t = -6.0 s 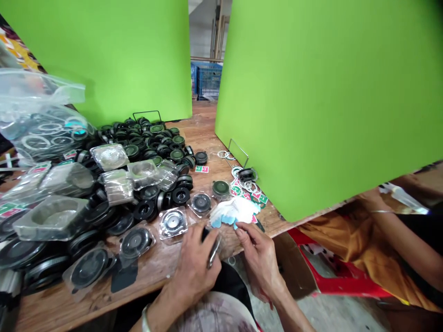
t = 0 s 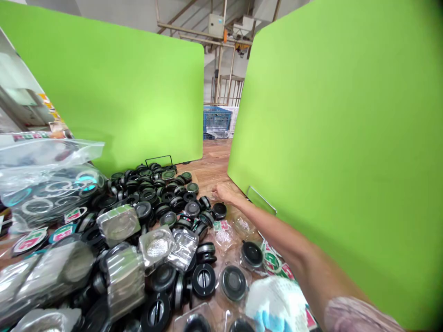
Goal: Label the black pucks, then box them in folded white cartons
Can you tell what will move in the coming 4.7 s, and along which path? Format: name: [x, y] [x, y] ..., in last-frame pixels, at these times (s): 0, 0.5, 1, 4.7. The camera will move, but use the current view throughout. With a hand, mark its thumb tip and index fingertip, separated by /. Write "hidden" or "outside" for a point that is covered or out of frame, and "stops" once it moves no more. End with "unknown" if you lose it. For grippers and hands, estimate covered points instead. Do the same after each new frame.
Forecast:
black round puck: [219, 210] [219, 210] [209, 229] [216, 192]
white and blue cloth: [276, 302] [276, 302] [276, 302] outside
right hand: [212, 198]/[213, 195] [221, 217]/[212, 206] [218, 216]/[208, 238] outside

